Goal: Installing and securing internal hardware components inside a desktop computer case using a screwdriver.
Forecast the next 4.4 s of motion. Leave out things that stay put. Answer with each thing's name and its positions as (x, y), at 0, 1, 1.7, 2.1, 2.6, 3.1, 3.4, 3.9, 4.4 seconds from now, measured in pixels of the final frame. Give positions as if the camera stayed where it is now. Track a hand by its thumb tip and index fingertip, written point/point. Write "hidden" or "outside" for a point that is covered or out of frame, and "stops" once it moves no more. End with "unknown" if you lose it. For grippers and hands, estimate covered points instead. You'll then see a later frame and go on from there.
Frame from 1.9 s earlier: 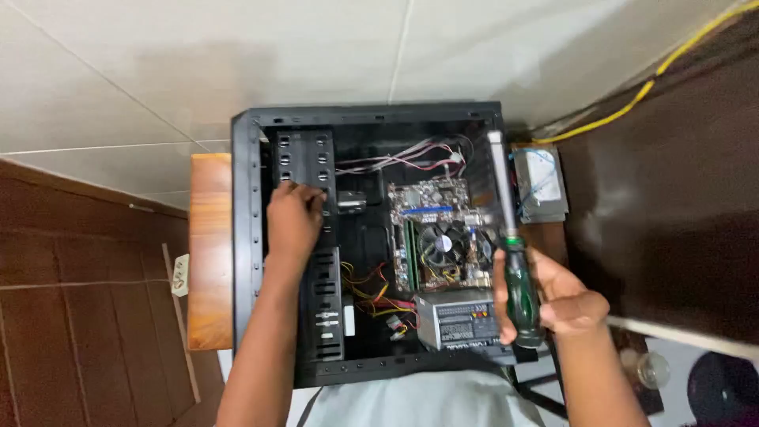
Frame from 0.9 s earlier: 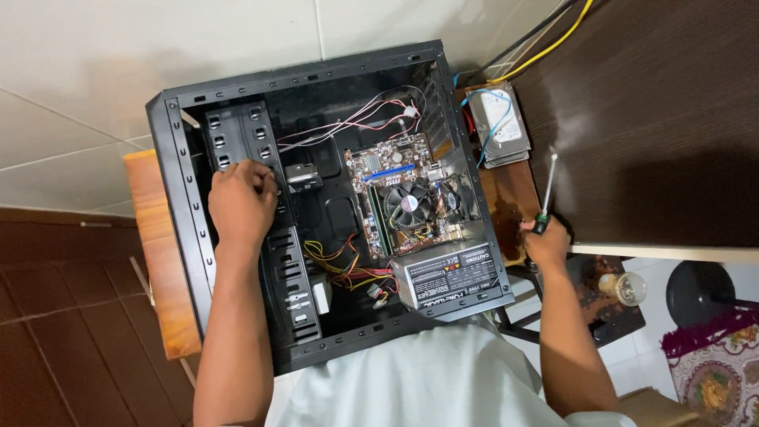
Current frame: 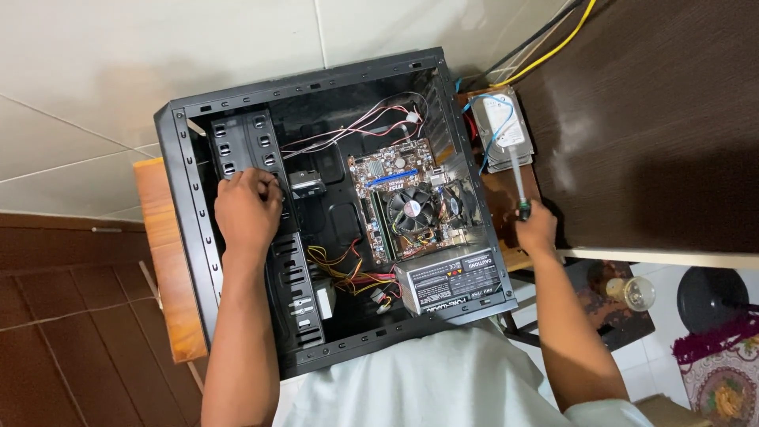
green-handled screwdriver: (522, 196) (442, 221) (413, 242) (425, 248) (382, 196) (253, 187) (260, 184) (229, 165) (136, 159)
small screw: hidden hidden (344, 202) (356, 219) (297, 200) (234, 187) (238, 189) hidden hidden
left hand: (271, 186)/(270, 184) (401, 259)/(407, 257) (339, 212)/(345, 199) (355, 225)/(362, 215) (294, 203)/(298, 197) (227, 190)/(227, 185) (232, 193)/(231, 191) (228, 199)/(228, 195) (341, 210)/(334, 172)
right hand: (517, 214)/(518, 216) (412, 258)/(422, 247) (428, 273)/(421, 231) (442, 273)/(432, 233) (427, 210)/(431, 189) (273, 206)/(272, 185) (275, 199)/(274, 183) (226, 188)/(216, 169) (151, 172)/(125, 165)

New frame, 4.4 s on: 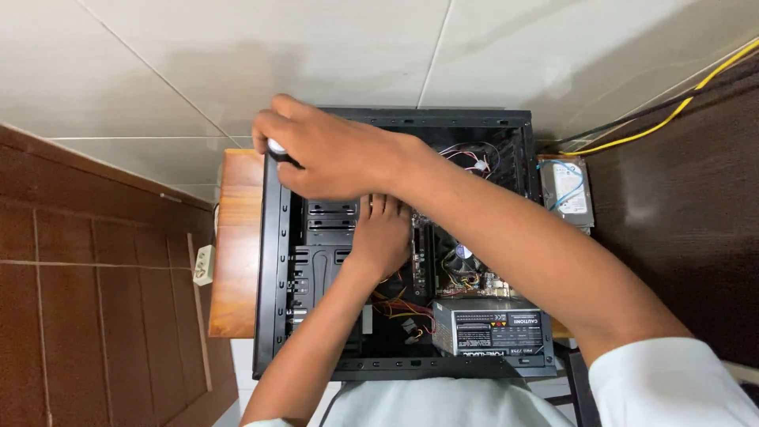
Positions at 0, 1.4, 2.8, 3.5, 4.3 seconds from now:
green-handled screwdriver: (280, 152) (295, 154) (289, 153) (292, 166) (291, 159)
right hand: (288, 166)/(270, 154) (291, 180)/(280, 150) (295, 172)/(279, 142) (335, 157)/(264, 143) (305, 166)/(269, 140)

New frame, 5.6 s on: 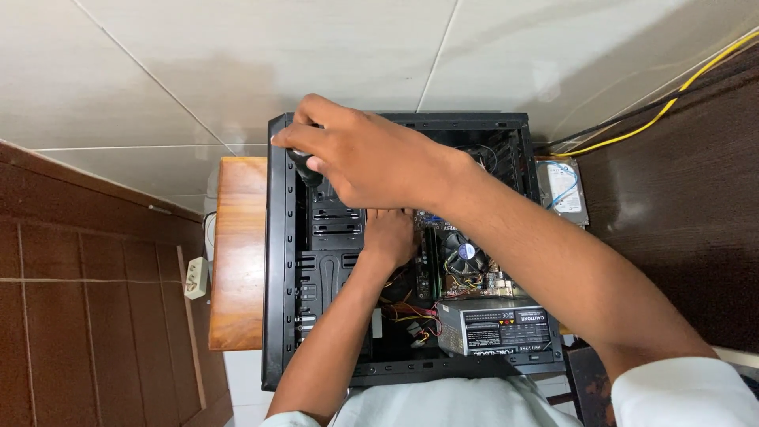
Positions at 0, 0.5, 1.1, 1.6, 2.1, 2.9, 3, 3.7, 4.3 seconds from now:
green-handled screwdriver: (310, 171) (310, 169) (306, 151) (310, 161) (312, 158) (317, 163) (317, 167) (321, 167) (327, 142)
right hand: (320, 160)/(283, 145) (340, 160)/(283, 143) (295, 171)/(303, 136) (314, 174)/(287, 147) (295, 181)/(309, 143) (337, 171)/(288, 143) (329, 165)/(296, 143) (336, 160)/(299, 135) (306, 161)/(325, 128)

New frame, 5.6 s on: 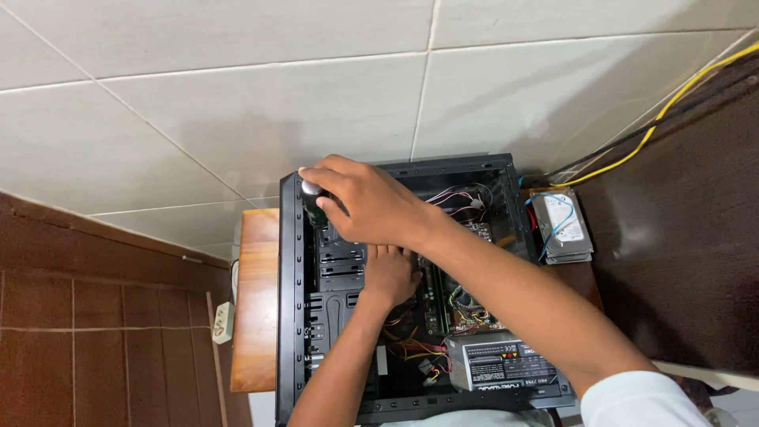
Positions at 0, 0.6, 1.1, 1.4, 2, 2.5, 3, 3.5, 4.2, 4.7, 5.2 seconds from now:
green-handled screwdriver: (313, 199) (313, 200) (307, 203) (305, 196) (309, 215) (306, 218) (306, 216) (299, 218) (318, 222) (407, 188) (600, 271)
left hand: (421, 274)/(406, 242) (417, 278)/(405, 245) (420, 276)/(407, 241) (420, 276)/(408, 242) (414, 281)/(405, 248) (420, 274)/(407, 245) (412, 277)/(406, 247) (414, 275)/(406, 248) (416, 268)/(406, 245) (362, 247)/(358, 216) (355, 240)/(346, 210)
right hand: (321, 196)/(302, 175) (299, 211)/(297, 189) (302, 209)/(293, 191) (297, 205)/(298, 181) (308, 204)/(290, 201) (302, 211)/(294, 201) (304, 215)/(288, 204) (293, 227)/(275, 212) (312, 242)/(297, 211) (464, 226)/(473, 206) (559, 301)/(567, 296)

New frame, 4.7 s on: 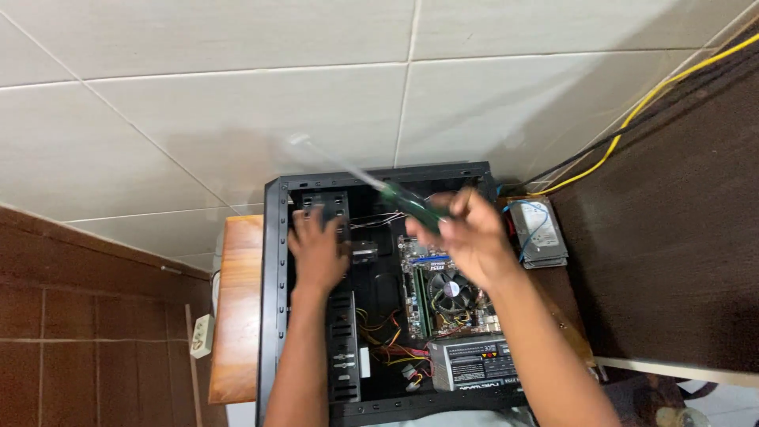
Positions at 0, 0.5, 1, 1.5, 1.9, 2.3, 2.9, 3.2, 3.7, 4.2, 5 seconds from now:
green-handled screwdriver: (387, 190) (570, 271) (570, 271) (542, 229) (542, 224) (558, 219) (613, 280) (502, 285) (533, 296) hidden hidden
hard drive with green circuit board: (536, 229) (536, 229) (536, 229) (536, 229) (539, 220) (540, 228) (541, 275) (439, 292) (370, 246) (378, 245) (412, 243)
left hand: (346, 251)/(341, 222) (339, 245)/(330, 216) (363, 270)/(331, 234) (361, 271)/(331, 234) (360, 271)/(332, 234) (359, 273)/(331, 233) (404, 265)/(373, 217) (422, 284)/(419, 263) (363, 242)/(377, 241) (374, 244)/(385, 243) (397, 270)/(382, 248)
right hand: (441, 225)/(450, 208) (534, 300)/(541, 296) (555, 301)/(561, 307) (529, 255)/(541, 253) (537, 246)/(541, 251) (530, 254)/(557, 248) (604, 327)/(579, 300) (500, 332)/(475, 320) (531, 321)/(536, 318) (514, 290)/(526, 286) (419, 309)/(455, 234)

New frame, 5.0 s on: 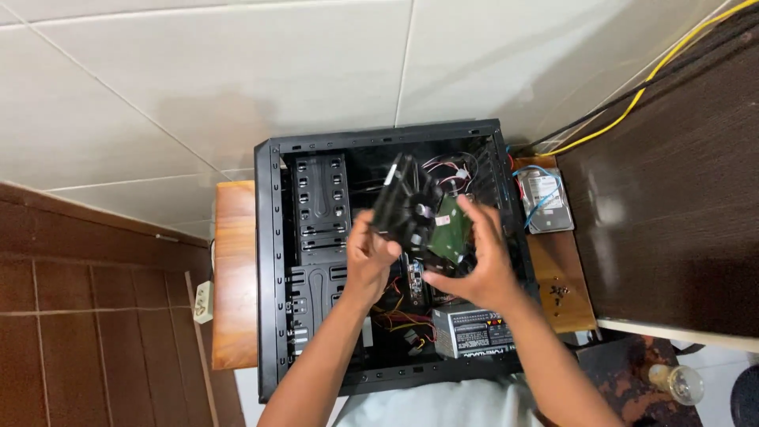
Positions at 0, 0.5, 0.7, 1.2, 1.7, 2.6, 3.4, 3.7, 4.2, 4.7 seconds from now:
hard drive with green circuit board: (421, 216) (440, 243) (452, 220) (455, 223) (438, 215) (387, 205) (366, 198) hidden hidden hidden
left hand: (399, 240)/(383, 216) (427, 250)/(403, 202) (439, 220)/(407, 198) (383, 228)/(372, 194) (334, 217)/(341, 185) (324, 234)/(267, 175) (379, 236)/(369, 201) (386, 233)/(375, 198) (389, 235)/(371, 190) (384, 231)/(374, 193)
right hand: (423, 280)/(462, 200) (477, 245)/(460, 228) (464, 264)/(462, 225) (466, 239)/(465, 224) (450, 222)/(448, 208) (402, 213)/(398, 198) (370, 203)/(363, 195) (371, 209)/(359, 203) (370, 195)/(361, 193) (374, 200)/(363, 193)

